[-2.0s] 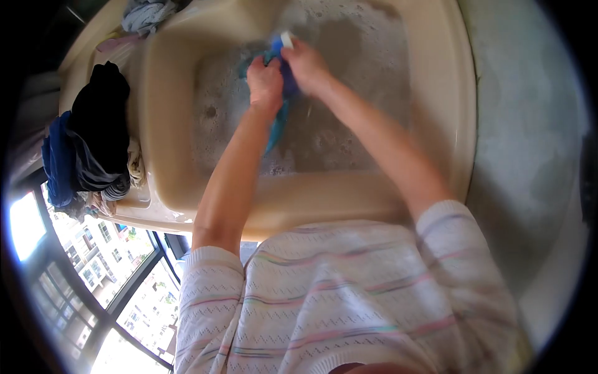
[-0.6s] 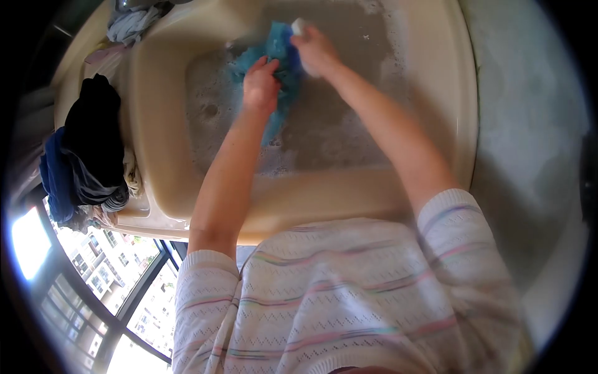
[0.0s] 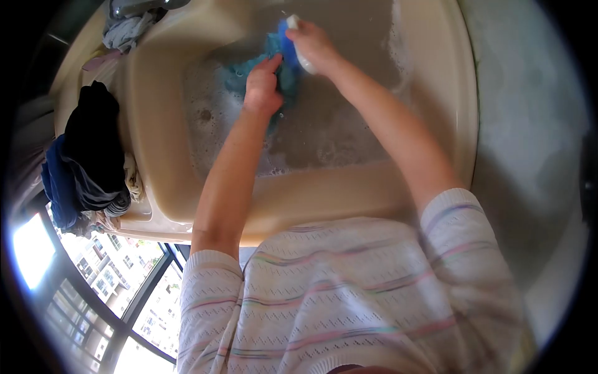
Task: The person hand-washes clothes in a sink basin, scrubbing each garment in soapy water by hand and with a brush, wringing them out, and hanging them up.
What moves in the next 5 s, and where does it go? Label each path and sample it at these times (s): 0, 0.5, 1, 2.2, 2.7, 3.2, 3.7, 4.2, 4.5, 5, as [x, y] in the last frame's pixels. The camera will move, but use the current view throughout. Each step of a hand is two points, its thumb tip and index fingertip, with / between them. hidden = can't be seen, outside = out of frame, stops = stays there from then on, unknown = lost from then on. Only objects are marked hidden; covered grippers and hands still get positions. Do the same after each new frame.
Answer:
teal cloth: [271, 75] [282, 103] [285, 81] [288, 119] [286, 102] [287, 131] [289, 97] [318, 71] [306, 60] [313, 36]
blue and white scrub brush: [293, 43] [279, 43] [308, 32] [283, 67] [309, 53] [280, 86] [318, 50] [414, 17] [375, 9] [282, 80]
left hand: [275, 54]/[283, 53] [259, 45]/[277, 50] [267, 43]/[289, 46] [264, 62]/[280, 60] [268, 60]/[286, 61] [275, 64]/[289, 62] [276, 49]/[294, 50] [268, 106]/[272, 94] [256, 65]/[260, 62] [253, 53]/[266, 56]
right hand: [288, 32]/[293, 23] [272, 48]/[284, 29] [305, 17]/[295, 22] [274, 59]/[284, 38] [297, 43]/[308, 26] [272, 72]/[282, 47] [319, 28]/[305, 36] outside outside [269, 70]/[282, 43]

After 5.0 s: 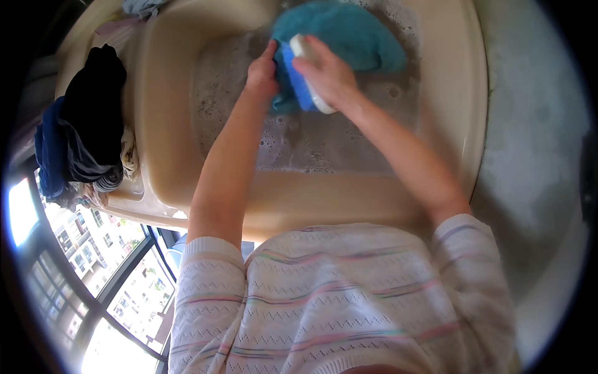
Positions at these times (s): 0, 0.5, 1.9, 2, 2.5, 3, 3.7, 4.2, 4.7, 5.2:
teal cloth: [338, 37] [327, 28] [338, 46] [346, 43] [315, 66] [361, 58] [306, 76] [322, 49] [355, 36] [315, 58]
blue and white scrub brush: [305, 75] [307, 54] [304, 83] [310, 58] [335, 45] [315, 48] [351, 68] [418, 23] [327, 50] [339, 59]
left hand: [275, 43]/[287, 48] [287, 52]/[300, 56] [285, 48]/[298, 51] [290, 49]/[305, 50] [290, 49]/[309, 52] [293, 54]/[309, 54] [294, 92]/[292, 76] [241, 50]/[243, 48] [294, 44]/[297, 44] [264, 55]/[269, 57]
right hand: [295, 62]/[310, 38] [300, 45]/[308, 31] [300, 65]/[314, 45] [303, 46]/[314, 32] [330, 29]/[332, 22] [308, 42]/[320, 28] [346, 54]/[343, 49] [418, 11]/[412, 10] [322, 54]/[343, 34] [333, 50]/[350, 38]

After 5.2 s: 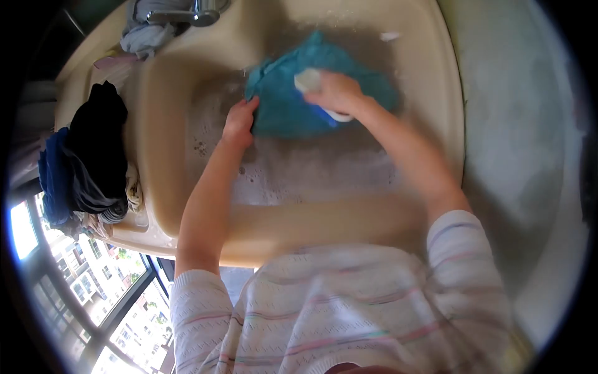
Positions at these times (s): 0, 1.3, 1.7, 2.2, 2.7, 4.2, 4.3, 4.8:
teal cloth: [299, 95] [297, 112] [299, 99] [271, 134] [303, 99] [302, 90] [291, 91] [319, 95]
blue and white scrub brush: [320, 95] outside stops
left hand: [252, 95]/[257, 96] [269, 82]/[283, 91] [266, 81]/[276, 84] [263, 90]/[282, 83] [274, 82]/[282, 84] [265, 107]/[262, 92] [264, 106]/[261, 90] [286, 89]/[293, 104]
right hand: [314, 87]/[329, 74] [302, 97]/[301, 90] [320, 77]/[323, 77] [259, 102]/[268, 97] [322, 72]/[328, 69] [319, 77]/[316, 47] [312, 105]/[304, 74] [326, 82]/[321, 76]

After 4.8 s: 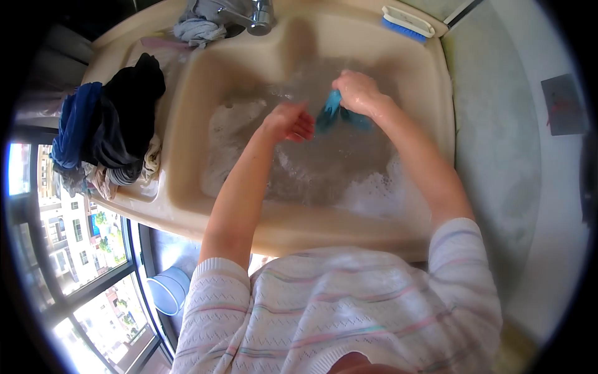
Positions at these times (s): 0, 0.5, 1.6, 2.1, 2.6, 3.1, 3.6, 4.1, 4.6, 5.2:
teal cloth: [335, 112] [308, 125] [315, 104] [347, 107] [322, 107] [344, 102] [340, 112] [318, 108] [335, 103] [291, 48]
left hand: [309, 103]/[311, 118] [306, 94]/[312, 99] [327, 115]/[318, 116] [354, 107]/[356, 123] [331, 115]/[324, 118] [363, 116]/[344, 129] [351, 126]/[341, 126] [322, 115]/[311, 111] [323, 92]/[328, 89] [181, 64]/[183, 68]
right hand: [342, 102]/[339, 97] [325, 147]/[318, 144] [300, 73]/[299, 73] [350, 63]/[336, 58] [309, 71]/[307, 73] [337, 61]/[328, 61] [319, 71]/[316, 72] [317, 73]/[314, 75] [349, 93]/[345, 95] [434, 32]/[431, 27]

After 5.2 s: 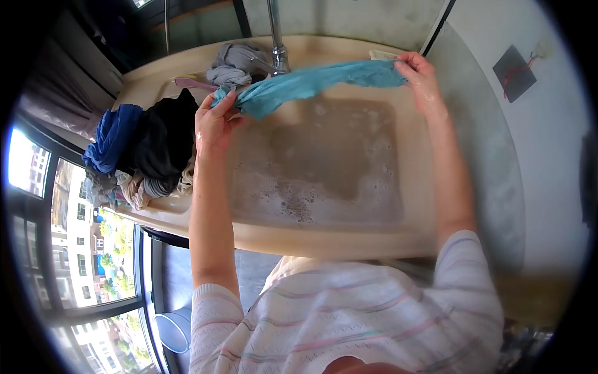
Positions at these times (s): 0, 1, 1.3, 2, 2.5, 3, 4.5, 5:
teal cloth: [308, 83] [337, 100] [310, 159] [293, 129] [290, 113] [264, 71] outside hidden
left hand: [234, 91]/[233, 95] [241, 116]/[270, 103] [232, 141]/[270, 135] [228, 138]/[236, 125] [213, 109]/[211, 98] [183, 57]/[185, 54] outside [212, 13]/[212, 19]
right hand: [398, 60]/[396, 57] [428, 27]/[389, 17] [385, 91]/[360, 92] [370, 109]/[363, 105] [368, 83]/[363, 72] [357, 41]/[354, 39] outside outside

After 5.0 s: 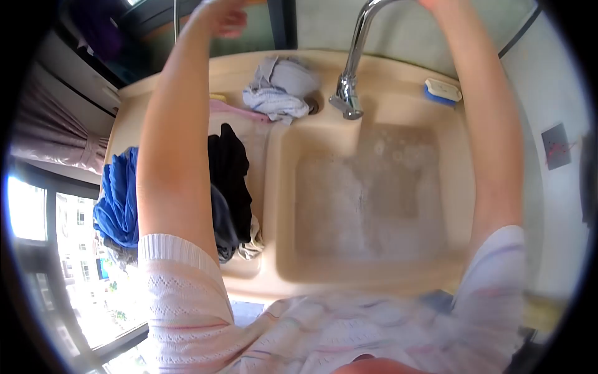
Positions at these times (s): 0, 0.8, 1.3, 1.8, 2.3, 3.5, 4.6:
pale striped cloth: [275, 104] [293, 148] [370, 235] [373, 246] [387, 225] [370, 196] [369, 199]
gray garment: [286, 76] [321, 121] [402, 176] [386, 189] hidden hidden hidden
left hand: [256, 18]/[252, 24] [345, 175]/[345, 153] [365, 221]/[363, 192] [367, 254]/[364, 240] [385, 224]/[385, 217] [352, 174]/[360, 172] [350, 176]/[355, 175]
right hand: outside [380, 175]/[365, 177] [411, 173]/[415, 161] [390, 187]/[385, 172] [397, 210]/[390, 204] [357, 176]/[361, 170] [357, 170]/[357, 169]

